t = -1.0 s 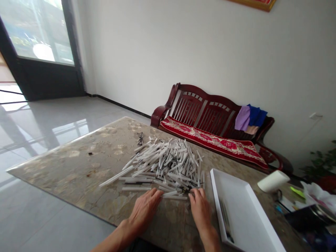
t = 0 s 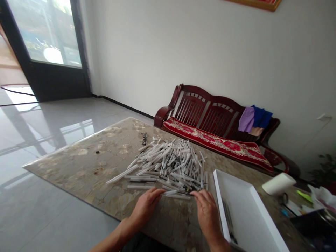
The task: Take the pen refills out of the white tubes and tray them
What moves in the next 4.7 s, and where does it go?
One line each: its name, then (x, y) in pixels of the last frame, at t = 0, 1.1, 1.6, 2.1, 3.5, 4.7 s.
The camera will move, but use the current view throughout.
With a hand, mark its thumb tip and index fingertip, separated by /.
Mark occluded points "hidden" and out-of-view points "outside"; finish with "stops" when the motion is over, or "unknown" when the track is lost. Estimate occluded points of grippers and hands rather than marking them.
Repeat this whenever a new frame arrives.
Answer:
white translucent pen tube: (166, 193) (149, 185) (149, 185) (150, 185) (159, 192) (160, 196)
left hand: (160, 196)/(166, 194) (145, 191)/(149, 194) (145, 192)/(147, 196) (145, 190)/(149, 194) (153, 196)/(156, 199) (155, 199)/(157, 202)
right hand: (198, 195)/(191, 194) (161, 172)/(158, 171) (152, 162)/(153, 163) (162, 165)/(160, 164) (170, 185)/(168, 194) (169, 191)/(169, 200)

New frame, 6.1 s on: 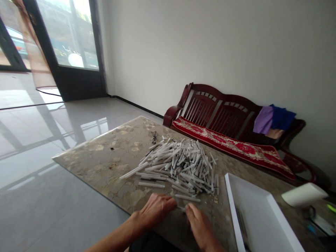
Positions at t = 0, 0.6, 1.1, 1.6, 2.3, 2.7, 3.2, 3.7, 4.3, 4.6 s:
white translucent pen tube: (178, 207) (196, 204) (195, 206) (195, 202) (192, 204) (193, 212) (253, 223) (248, 226) (251, 230) (251, 230)
left hand: (173, 207)/(172, 213) (177, 180)/(177, 185) (172, 182)/(176, 182) (174, 183)/(176, 183) (176, 202)/(179, 200) (177, 209)/(181, 210) (171, 200)/(175, 198) (172, 202)/(175, 204) (178, 208)/(185, 204) (173, 203)/(177, 204)

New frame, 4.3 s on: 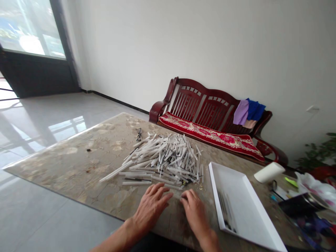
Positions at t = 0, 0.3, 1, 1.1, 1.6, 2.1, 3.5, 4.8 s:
white translucent pen tube: hidden (166, 195) (160, 191) (160, 191) (159, 196) (151, 188) (157, 189) (167, 196)
left hand: (165, 202)/(172, 197) (161, 197)/(164, 198) (158, 194)/(161, 193) (158, 194)/(161, 194) (159, 197)/(162, 199) (150, 190)/(154, 192) (155, 191)/(159, 191) (161, 197)/(167, 197)
right hand: (183, 199)/(181, 199) (186, 188)/(181, 189) (194, 181)/(193, 180) (194, 182)/(193, 181) (187, 187)/(185, 186) (174, 172)/(171, 171) (166, 181)/(168, 182) (175, 196)/(173, 198)

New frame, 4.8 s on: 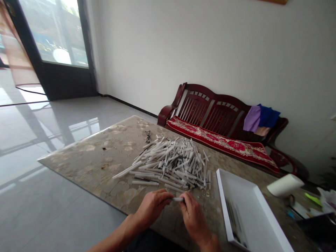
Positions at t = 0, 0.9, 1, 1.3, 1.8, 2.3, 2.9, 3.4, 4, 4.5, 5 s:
white translucent pen tube: (174, 199) (175, 201) (174, 202) (174, 203) (174, 207) (175, 208) (186, 200) (186, 193) (180, 191) (181, 209) (244, 216)
left hand: (168, 199)/(174, 200) (168, 203)/(174, 204) (168, 202)/(174, 204) (169, 204)/(174, 207) (170, 207)/(174, 211) (176, 206)/(175, 210) (171, 169)/(173, 170) (167, 168)/(168, 170) (173, 183)/(170, 183) (174, 204)/(172, 203) (163, 189)/(165, 189)
right hand: (181, 199)/(179, 201) (185, 201)/(183, 209) (184, 202)/(182, 207) (183, 203)/(182, 211) (181, 208)/(181, 215) (179, 210)/(177, 214) (192, 208)/(187, 211) (193, 200)/(189, 198) (191, 198)/(186, 193) (189, 215)/(185, 221) (250, 225)/(247, 230)

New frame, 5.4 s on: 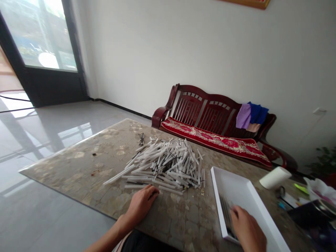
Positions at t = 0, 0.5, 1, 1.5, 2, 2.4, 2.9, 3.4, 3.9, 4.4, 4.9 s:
white translucent pen tube: hidden hidden (158, 193) (161, 195) (161, 195) (160, 194) (156, 185) (158, 190) (159, 196) (160, 193) (159, 192)
thin pen refill: hidden hidden hidden hidden hidden (191, 172) (184, 174) (176, 188) hidden hidden hidden
left hand: (156, 193)/(159, 195) (155, 196)/(160, 196) (157, 195)/(163, 193) (158, 197)/(160, 200) (157, 197)/(160, 198) (157, 195)/(160, 196) (155, 188)/(158, 187) (156, 192)/(160, 190) (158, 199)/(161, 201) (157, 196)/(160, 197) (157, 195)/(161, 195)
right hand: (227, 210)/(226, 214) (186, 187)/(186, 187) (191, 186)/(191, 186) (182, 190)/(180, 190) (187, 187)/(184, 186) (192, 170)/(193, 173) (193, 177)/(187, 175) (190, 189)/(183, 188) (187, 194)/(183, 189) (173, 179)/(170, 182) (174, 177)/(170, 176)

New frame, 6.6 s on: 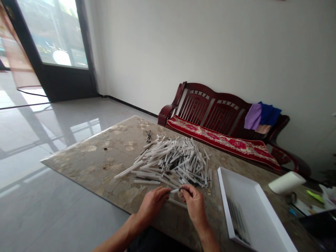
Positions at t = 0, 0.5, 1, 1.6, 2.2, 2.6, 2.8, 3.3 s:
right hand: (180, 188)/(179, 188) (182, 190)/(182, 190) (182, 191)/(181, 191) (179, 195)/(179, 189) (185, 191)/(184, 189) (183, 192)/(182, 190) (183, 192)/(182, 191) (182, 195)/(180, 196)

